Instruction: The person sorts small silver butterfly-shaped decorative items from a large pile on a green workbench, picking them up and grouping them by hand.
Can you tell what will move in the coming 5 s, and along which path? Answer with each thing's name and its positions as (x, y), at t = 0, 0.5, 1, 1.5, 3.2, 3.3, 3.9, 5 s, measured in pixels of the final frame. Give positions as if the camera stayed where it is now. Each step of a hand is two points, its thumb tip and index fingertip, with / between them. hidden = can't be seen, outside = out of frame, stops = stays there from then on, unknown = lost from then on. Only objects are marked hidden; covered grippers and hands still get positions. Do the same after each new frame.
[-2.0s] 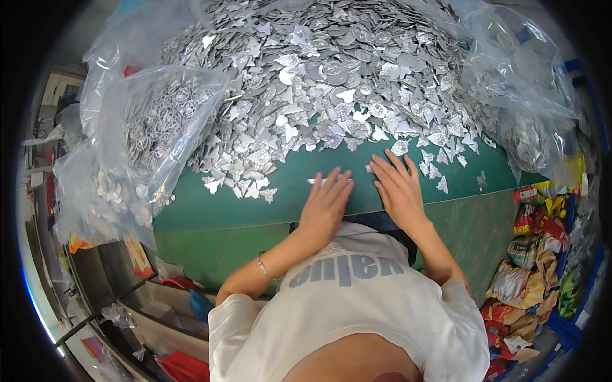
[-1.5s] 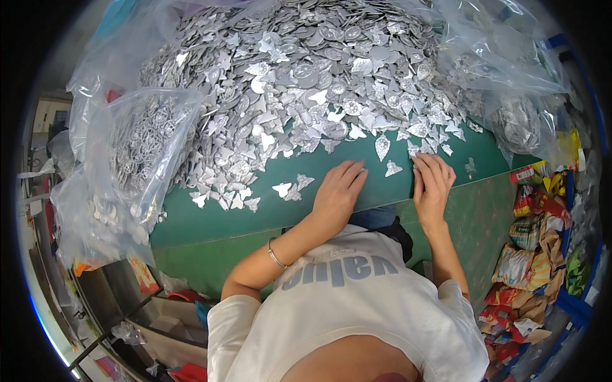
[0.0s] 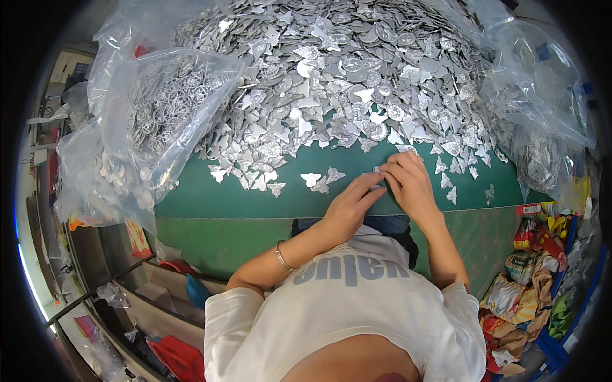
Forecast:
left hand: (366, 197)/(381, 182) (365, 192)/(372, 175) (322, 147)/(325, 129) (315, 146)/(329, 130) (322, 153)/(345, 129) (323, 151)/(344, 129) (326, 192)/(331, 179) (333, 129)/(348, 110)
right hand: (386, 170)/(386, 164) (385, 183)/(383, 170) (378, 150)/(379, 131) (361, 176)/(357, 153) (369, 158)/(359, 134) (371, 159)/(361, 137) (374, 147)/(375, 125) (369, 175)/(363, 154)

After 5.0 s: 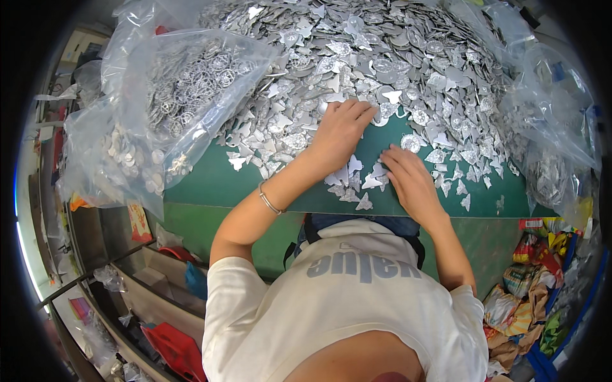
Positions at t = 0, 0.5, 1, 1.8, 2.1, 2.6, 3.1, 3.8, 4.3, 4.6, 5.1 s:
left hand: (357, 127)/(374, 110) (372, 130)/(371, 118) (350, 183)/(359, 169) (331, 163)/(347, 146) (338, 129)/(340, 111) (323, 148)/(328, 138) (330, 169)/(332, 152) (317, 162)/(329, 142) (323, 162)/(338, 141) (345, 193)/(347, 160) (355, 217)/(357, 168)
right hand: (389, 175)/(385, 154) (383, 193)/(381, 168) (380, 188)/(378, 163) (379, 147)/(382, 125) (369, 125)/(367, 110) (354, 140)/(359, 118) (353, 170)/(355, 139) (351, 173)/(352, 144) (354, 178)/(355, 148) (363, 199)/(361, 158) (362, 219)/(357, 165)

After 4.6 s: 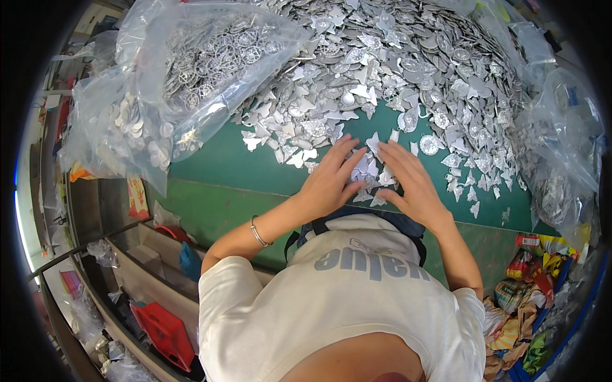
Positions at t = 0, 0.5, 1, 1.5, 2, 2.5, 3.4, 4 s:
bunch of silver butterfly-shaped pieces: (370, 174) (370, 182) (367, 185) (368, 185) (367, 183) (367, 184) (373, 199) (373, 193)
left hand: (359, 186)/(365, 153) (366, 211)/(374, 162) (361, 208)/(376, 178) (358, 187)/(369, 167) (362, 205)/(365, 186) (363, 215)/(369, 171) (364, 210)/(371, 179) (365, 193)/(371, 179)
right hand: (377, 194)/(380, 152) (373, 214)/(374, 159) (371, 213)/(372, 164) (367, 204)/(371, 160) (372, 195)/(371, 162) (375, 208)/(374, 175) (373, 207)/(375, 188) (376, 200)/(380, 184)

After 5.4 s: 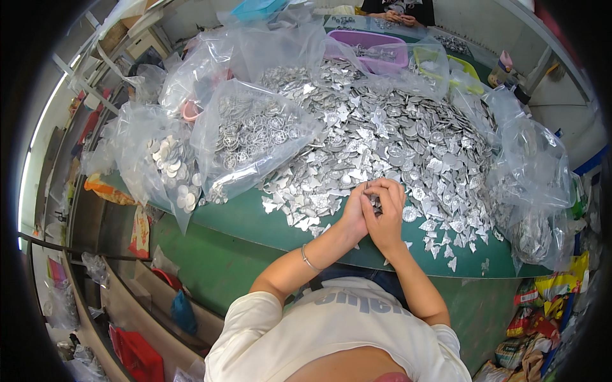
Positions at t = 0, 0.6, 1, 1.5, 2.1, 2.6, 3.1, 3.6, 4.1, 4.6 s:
bunch of silver butterfly-shaped pieces: (375, 202) (335, 69) hidden hidden hidden hidden hidden hidden hidden hidden
left hand: (369, 183)/(381, 184) (334, 67)/(330, 61) (333, 244)/(346, 222) (344, 242)/(354, 219) (318, 216)/(321, 200) (314, 206)/(316, 196) (320, 189)/(322, 171) (325, 233)/(332, 216) (325, 245)/(329, 222) (337, 258)/(334, 227)
right hand: (366, 199)/(369, 192) (386, 219)/(386, 216) (397, 257)/(400, 245) (368, 251)/(372, 222) (343, 240)/(341, 217) (346, 252)/(343, 230) (341, 231)/(339, 206) (337, 228)/(337, 198) (343, 247)/(334, 220) (371, 267)/(364, 231)

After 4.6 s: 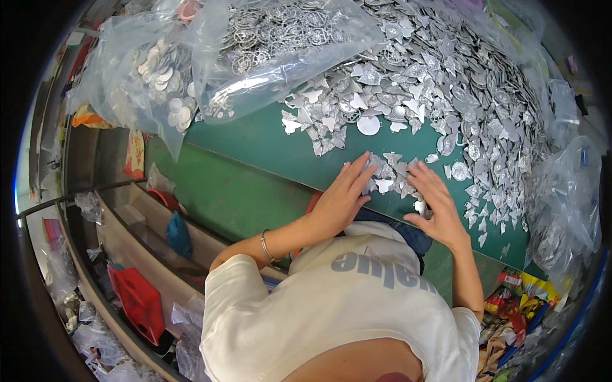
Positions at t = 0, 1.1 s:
left hand: (366, 200)/(373, 165) (357, 186)/(366, 159)
right hand: (405, 220)/(407, 178) (381, 171)/(387, 163)

